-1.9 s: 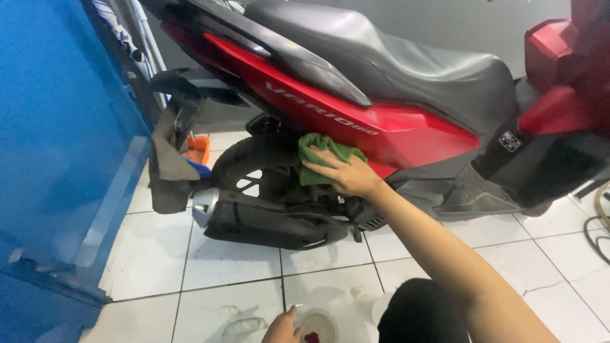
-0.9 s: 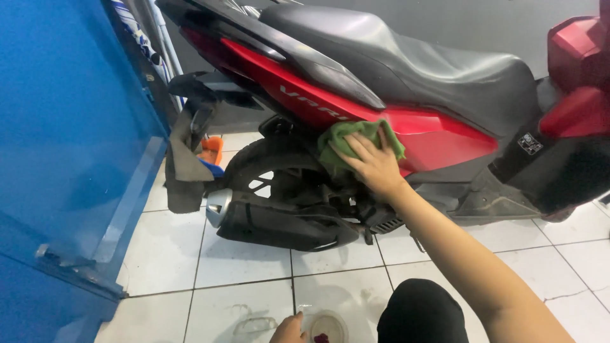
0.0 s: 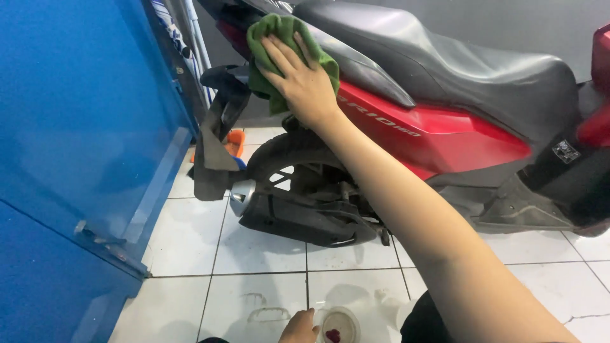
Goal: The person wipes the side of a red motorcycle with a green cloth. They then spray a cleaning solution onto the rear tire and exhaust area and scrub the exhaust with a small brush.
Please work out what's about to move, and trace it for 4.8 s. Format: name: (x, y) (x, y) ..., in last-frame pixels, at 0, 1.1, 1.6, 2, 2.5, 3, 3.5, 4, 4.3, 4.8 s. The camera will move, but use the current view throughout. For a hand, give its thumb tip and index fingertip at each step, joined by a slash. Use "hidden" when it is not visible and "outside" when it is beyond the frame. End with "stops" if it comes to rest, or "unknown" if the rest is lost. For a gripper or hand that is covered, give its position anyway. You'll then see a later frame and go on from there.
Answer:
green cloth: (286, 57) (443, 146) (451, 151) (426, 131) (439, 144) (444, 145) (425, 156) (405, 203) (401, 220) (389, 260)
right hand: (282, 72)/(261, 65) (427, 159)/(423, 143) (435, 164)/(428, 147) (405, 145)/(395, 127) (424, 156)/(417, 140) (450, 153)/(440, 129) (434, 172)/(430, 135) (411, 207)/(407, 179) (406, 222)/(404, 199) (392, 260)/(389, 237)

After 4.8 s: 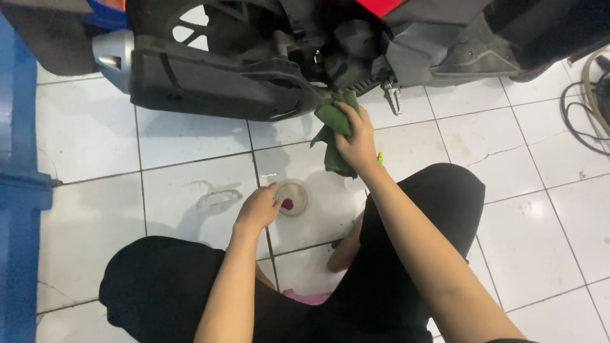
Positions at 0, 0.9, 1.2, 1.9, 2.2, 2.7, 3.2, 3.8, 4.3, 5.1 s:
green cloth: (335, 129) (329, 176) (324, 193) (322, 194) (323, 202) stops
spray bottle with green trigger: (379, 160) (379, 160) (379, 160) (379, 160) (379, 160) (368, 170) (362, 159) (320, 144) (262, 127) (227, 140)
left hand: (279, 201)/(274, 186) (276, 200)/(271, 186) (276, 201)/(271, 187) (285, 195)/(281, 182) (285, 194)/(282, 180) (284, 199)/(280, 184) (282, 197)/(276, 183) (279, 196)/(272, 183) (269, 201)/(263, 187) (268, 204)/(260, 200)
right hand: (339, 127)/(337, 100) (328, 172)/(325, 158) (325, 188)/(321, 174) (312, 199)/(326, 183) (349, 139)/(350, 132) (349, 166)/(385, 156) (362, 145)/(367, 138) (313, 127)/(305, 124) (260, 104)/(249, 102) (216, 116)/(208, 119)

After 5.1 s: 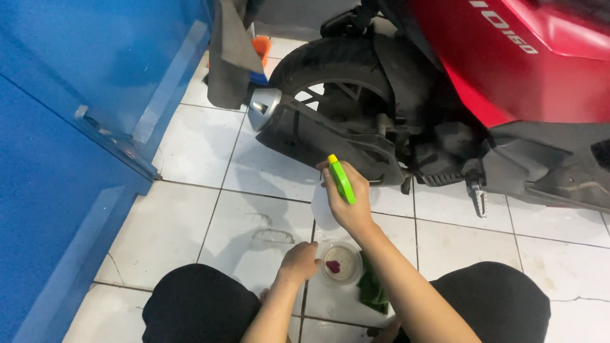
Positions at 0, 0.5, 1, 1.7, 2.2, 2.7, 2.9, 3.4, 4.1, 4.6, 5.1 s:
spray bottle with green trigger: (333, 193) (325, 198) (312, 203) (315, 215) (330, 219) (339, 215) (351, 219) (375, 212) (400, 226) (401, 233) (385, 233)
left hand: (321, 260)/(314, 253) (319, 262)/(314, 248) (314, 274)/(310, 266) (311, 283)/(308, 279) (311, 281)/(308, 278) (315, 281)/(308, 276) (316, 281)/(310, 277) (316, 279)/(310, 274) (322, 277)/(314, 271) stops
right hand: (327, 171)/(318, 170) (317, 170)/(314, 180) (307, 176)/(304, 187) (309, 191)/(307, 202) (328, 193)/(323, 200) (340, 189)/(332, 195) (349, 193)/(342, 200) (368, 186)/(360, 193) (393, 200)/(384, 207) (396, 208)/(386, 216) (373, 209)/(367, 219)

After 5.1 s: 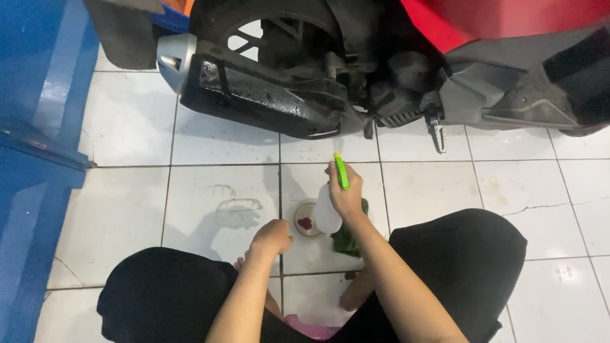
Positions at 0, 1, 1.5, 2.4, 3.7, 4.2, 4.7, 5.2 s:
spray bottle with green trigger: (333, 195) (334, 193) (334, 196) (353, 190) (365, 173) stops
right hand: (332, 162)/(327, 173) (339, 159)/(332, 166) (336, 164)/(332, 170) (356, 163)/(351, 167) (371, 155)/(372, 153) (360, 163)/(376, 158) (340, 207)/(350, 205) (299, 228)/(304, 221)

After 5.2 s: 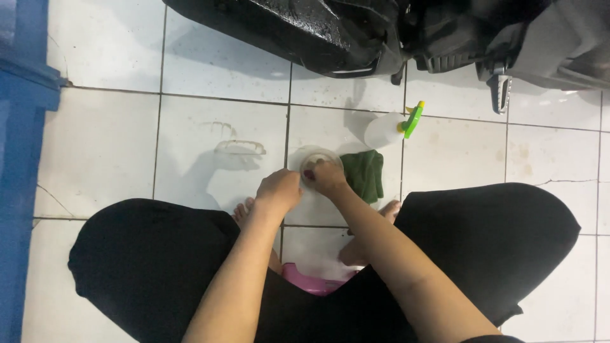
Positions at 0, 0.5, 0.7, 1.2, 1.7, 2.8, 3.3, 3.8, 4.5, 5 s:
small dark red scrubber: (310, 174) (309, 173) (311, 172) (311, 173) (309, 171) hidden (314, 166) (305, 145) (293, 77) outside
clear plastic cup: (318, 166) (315, 163) (316, 163) (314, 161) (312, 160) (308, 160) (305, 162) (311, 181) stops
right hand: (308, 181)/(314, 173) (307, 177)/(308, 173) (311, 171)/(309, 167) (309, 177)/(310, 176) (299, 172)/(301, 171) (304, 173)/(308, 168) (306, 168)/(306, 160) (302, 147)/(303, 133) (285, 88)/(293, 68) outside

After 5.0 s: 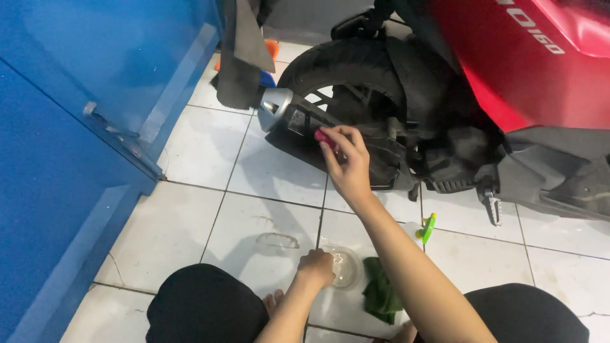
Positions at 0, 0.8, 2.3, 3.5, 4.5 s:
small dark red scrubber: (323, 137) (289, 115) (286, 111) (280, 112) (312, 115)
right hand: (323, 143)/(321, 130) (292, 120)/(291, 112) (289, 118)/(288, 111) (283, 117)/(279, 112) (313, 122)/(314, 119)

